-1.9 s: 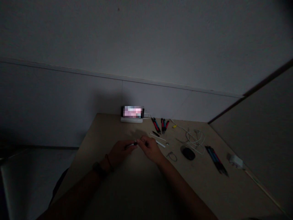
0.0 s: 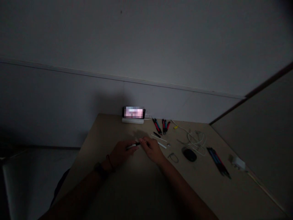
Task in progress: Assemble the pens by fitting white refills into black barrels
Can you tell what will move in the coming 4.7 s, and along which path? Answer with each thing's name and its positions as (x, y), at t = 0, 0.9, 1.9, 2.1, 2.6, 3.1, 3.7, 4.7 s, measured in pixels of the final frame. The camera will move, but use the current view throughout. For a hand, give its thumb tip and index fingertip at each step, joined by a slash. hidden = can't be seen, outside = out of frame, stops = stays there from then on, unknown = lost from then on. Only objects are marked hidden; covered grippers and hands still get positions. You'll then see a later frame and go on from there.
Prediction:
black pen section: (146, 143) (153, 140) (144, 142) (142, 143) (141, 143) (142, 145) (147, 141) (150, 140)
left hand: (138, 148)/(138, 148) (135, 143)/(132, 152) (137, 148)/(135, 146) (138, 150)/(139, 143) (139, 150)/(139, 145) (137, 148)/(135, 145) (136, 143)/(136, 140) (136, 145)/(138, 146)
right hand: (139, 140)/(144, 149) (151, 140)/(150, 136) (143, 145)/(143, 137) (138, 149)/(136, 137) (139, 150)/(136, 138) (134, 142)/(133, 149) (138, 139)/(138, 142) (142, 140)/(141, 141)

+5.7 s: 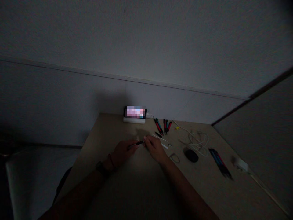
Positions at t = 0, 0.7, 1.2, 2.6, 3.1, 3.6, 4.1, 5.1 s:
white pen with black grip: (137, 144) (136, 142) (136, 143) (146, 137) (144, 137) (143, 136) (141, 136) (140, 135)
left hand: (139, 146)/(140, 146) (137, 144)/(138, 148) (138, 145)/(139, 148) (135, 139)/(135, 146) (136, 140)/(134, 141) (134, 138)/(132, 138) (131, 136)/(131, 137) (130, 135)/(129, 134)
right hand: (144, 138)/(145, 147) (144, 139)/(142, 141) (143, 139)/(144, 144) (157, 130)/(155, 138) (155, 129)/(155, 139) (154, 130)/(154, 141) (151, 131)/(151, 143) (149, 131)/(148, 145)

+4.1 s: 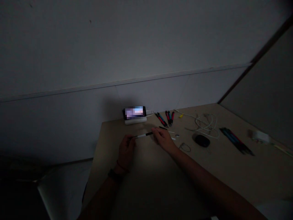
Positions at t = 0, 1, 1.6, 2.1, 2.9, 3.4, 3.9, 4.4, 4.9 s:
white pen with black grip: (143, 135) (142, 135) (136, 139) (153, 117) (171, 119) (162, 119) stops
left hand: (135, 138)/(135, 139) (133, 137)/(132, 136) (129, 135)/(127, 134) (132, 137)/(130, 133) (135, 140)/(137, 139) (135, 140)/(137, 139) (135, 140)/(138, 139) (135, 140)/(138, 140) (141, 147)/(139, 137)
right hand: (152, 128)/(156, 140) (150, 129)/(153, 142) (142, 142)/(147, 149) (159, 122)/(157, 128) (167, 120)/(168, 125) (166, 118)/(167, 128) unknown

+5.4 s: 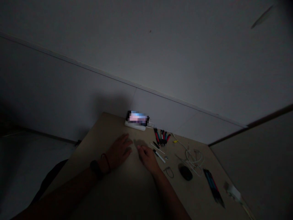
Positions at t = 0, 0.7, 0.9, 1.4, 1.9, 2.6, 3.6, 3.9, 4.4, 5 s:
small pen spring: (148, 155) (148, 155) (148, 155) hidden hidden (132, 150) stops
left hand: (130, 150)/(133, 143) (125, 145)/(128, 142) (125, 143)/(124, 141) (129, 149)/(126, 149) (130, 149)/(128, 150) (130, 150)/(130, 149) (132, 150)/(132, 150) stops
right hand: (137, 146)/(142, 156) (137, 147)/(141, 157) (137, 147)/(141, 157) (137, 146)/(141, 157) (137, 147)/(142, 157) (133, 152)/(135, 155) (135, 150)/(135, 153) stops

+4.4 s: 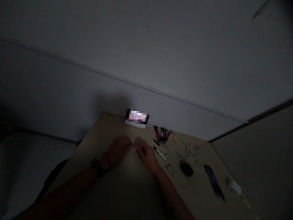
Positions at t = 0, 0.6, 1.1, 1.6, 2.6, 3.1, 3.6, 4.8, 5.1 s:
white pen barrel with black grip: (160, 153) (160, 153) (160, 153) (156, 150) (148, 146) (141, 152) (142, 143) (136, 141) (134, 142)
right hand: (136, 147)/(136, 151) (136, 148)/(137, 151) (136, 149)/(136, 151) (153, 147)/(154, 145) (144, 143)/(142, 143) (141, 142)/(141, 142) (146, 139)/(145, 142) (139, 144)/(140, 145) (133, 149)/(134, 150)

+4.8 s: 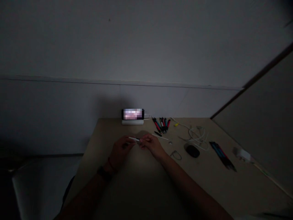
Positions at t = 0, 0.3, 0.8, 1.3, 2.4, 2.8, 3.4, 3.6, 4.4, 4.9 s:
thin white refill: (160, 137) (160, 137) (160, 137) hidden (152, 137) (151, 133) (150, 135) (151, 133) (164, 127) (151, 132)
black pen section: (158, 133) (158, 133) (158, 133) (158, 133) (158, 133) (158, 133) (158, 133) (158, 133) (158, 133) (152, 132)
right hand: (139, 141)/(141, 142) (134, 147)/(137, 148) (140, 141)/(140, 143) (154, 135)/(154, 134) (154, 137)/(153, 137) (154, 135)/(152, 135) (149, 139)/(144, 139) (151, 136)/(147, 133) (157, 134)/(157, 133) (152, 135)/(149, 130)

